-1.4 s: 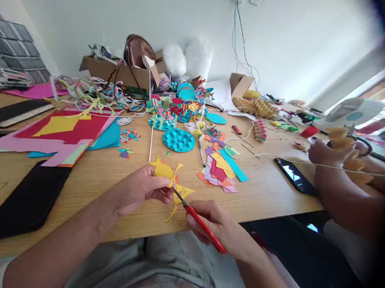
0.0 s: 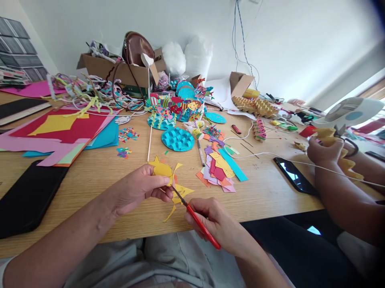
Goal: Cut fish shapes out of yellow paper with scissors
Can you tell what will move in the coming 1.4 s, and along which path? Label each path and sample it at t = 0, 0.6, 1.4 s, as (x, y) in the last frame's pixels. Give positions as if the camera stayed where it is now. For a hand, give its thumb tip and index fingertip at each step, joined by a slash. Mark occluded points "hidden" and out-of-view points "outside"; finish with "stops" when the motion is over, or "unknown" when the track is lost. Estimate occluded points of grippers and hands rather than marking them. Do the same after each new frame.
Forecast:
red-handled scissors: (194, 215) (196, 209) (197, 202)
yellow paper fish cutout: (161, 170) (149, 166) (126, 184)
left hand: (173, 182)/(175, 186) (161, 176)/(156, 181) (125, 179)/(123, 179)
right hand: (180, 214)/(201, 227) (194, 205)/(202, 216) (191, 197)/(200, 211)

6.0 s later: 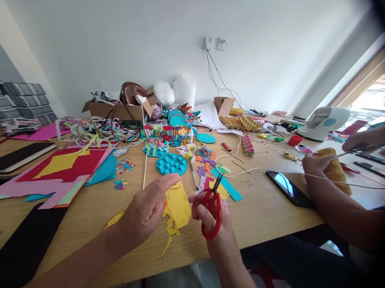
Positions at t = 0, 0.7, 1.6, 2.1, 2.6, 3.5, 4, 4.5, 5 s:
red-handled scissors: (212, 204) (181, 203) (166, 197) (164, 199) (163, 224) (161, 227) (161, 227) stops
yellow paper piece with fish outline: (178, 202) (154, 199) (141, 192) (138, 195) (134, 194) (136, 197) (137, 198) stops
left hand: (158, 195)/(182, 177) (150, 200)/(156, 191) (148, 191)/(149, 190) (149, 192)/(150, 192) (147, 193)/(148, 190) (149, 194)/(148, 196) (150, 195)/(150, 197) (152, 195)/(152, 197) (152, 197)/(153, 199)
right hand: (197, 203)/(196, 199) (160, 206)/(170, 199) (147, 202)/(155, 195) (144, 204)/(153, 199) (152, 216)/(161, 234) (147, 218)/(160, 239) (149, 217)/(163, 239) (151, 218)/(163, 241) (153, 220)/(163, 244)

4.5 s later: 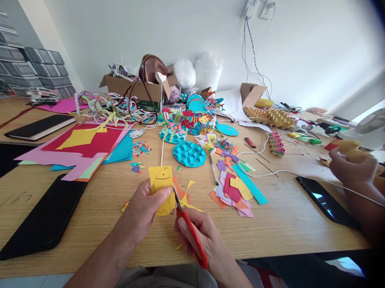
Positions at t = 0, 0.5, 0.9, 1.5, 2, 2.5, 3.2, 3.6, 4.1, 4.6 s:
red-handled scissors: (188, 226) (188, 225) (189, 226) (190, 227) (191, 227) (190, 228) (190, 230) (191, 231) (194, 232) (194, 232)
yellow paper piece with fish outline: (162, 189) (163, 190) (164, 191) (165, 193) (165, 193) (164, 194) (165, 197) (167, 199) (171, 201) (171, 203)
left hand: (177, 187)/(177, 190) (177, 189)/(178, 191) (178, 191)/(178, 192) (179, 192)/(178, 194) (179, 192)/(177, 194) (175, 189)/(175, 192) (176, 191)/(175, 195) (178, 192)/(178, 196) (181, 195)/(181, 199) (181, 195)/(182, 199)
right hand: (177, 214)/(186, 238) (179, 216)/(185, 239) (177, 215)/(186, 240) (177, 216)/(189, 241) (179, 215)/(188, 240) (177, 218)/(189, 242) (177, 219)/(191, 246) (179, 219)/(188, 245) stops

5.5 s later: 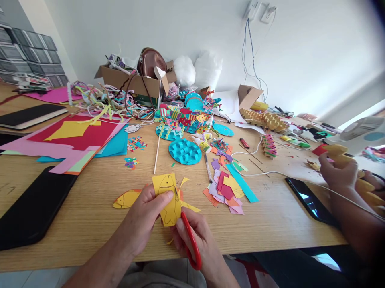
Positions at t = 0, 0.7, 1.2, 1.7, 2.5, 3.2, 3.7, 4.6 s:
yellow paper piece with fish outline: (168, 198) (168, 200) (169, 201) (170, 202) (172, 207) (169, 210) (170, 213) (169, 214)
left hand: (176, 192)/(175, 193) (177, 192)/(175, 197) (177, 193)/(175, 199) (178, 194)/(174, 200) (176, 193)/(173, 200) (176, 195)/(172, 201) (177, 196)/(175, 204) (176, 198)/(174, 206)

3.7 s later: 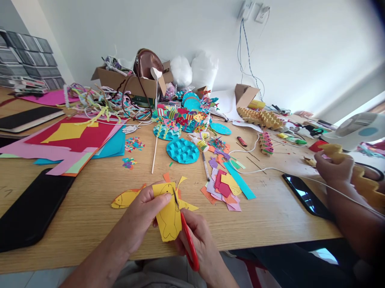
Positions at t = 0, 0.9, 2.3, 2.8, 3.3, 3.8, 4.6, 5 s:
red-handled scissors: (186, 230) (185, 229) (184, 231) (184, 233) (185, 235) (184, 238) (184, 242) (185, 242)
yellow paper piece with fish outline: (167, 210) (166, 211) (160, 219) (153, 222) (151, 225) (144, 228) (136, 228) (138, 227)
left hand: (174, 194)/(172, 202) (173, 196)/(171, 203) (172, 197)/(167, 206) (169, 200)/(164, 208) (170, 206)/(165, 211) (167, 211)/(160, 215) (158, 217)/(153, 221) (160, 220)/(162, 219)
right hand: (175, 214)/(179, 237) (174, 213)/(179, 237) (173, 217)/(181, 243) (171, 223)/(184, 247) (171, 227)/(183, 248) (170, 230)/(187, 252) (169, 237)/(190, 252) (169, 237)/(189, 256)

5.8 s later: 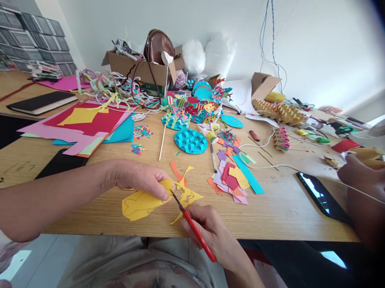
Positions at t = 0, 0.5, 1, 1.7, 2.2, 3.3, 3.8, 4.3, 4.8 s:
red-handled scissors: (191, 224) (198, 206) (188, 207) (193, 212) (193, 214) (195, 216) (195, 218) (192, 221) (190, 225)
yellow paper piece with fish outline: (146, 202) (171, 163) (157, 167) (161, 171) (162, 170) (163, 173) (164, 173) (162, 173) (162, 176)
left hand: (169, 199)/(169, 200) (159, 173)/(173, 176) (177, 169)/(172, 183) (178, 175)/(171, 191) (178, 178)/(170, 191) (180, 180)/(171, 192) (180, 182)/(171, 194) (177, 185)/(167, 196) (174, 182)/(166, 192)
right hand: (177, 216)/(197, 236) (192, 190)/(187, 212) (180, 193)/(178, 214) (186, 199)/(187, 220) (186, 201)/(190, 226) (188, 204)/(189, 227) (188, 207)/(190, 231) (181, 208)/(191, 235) (178, 213)/(186, 242)

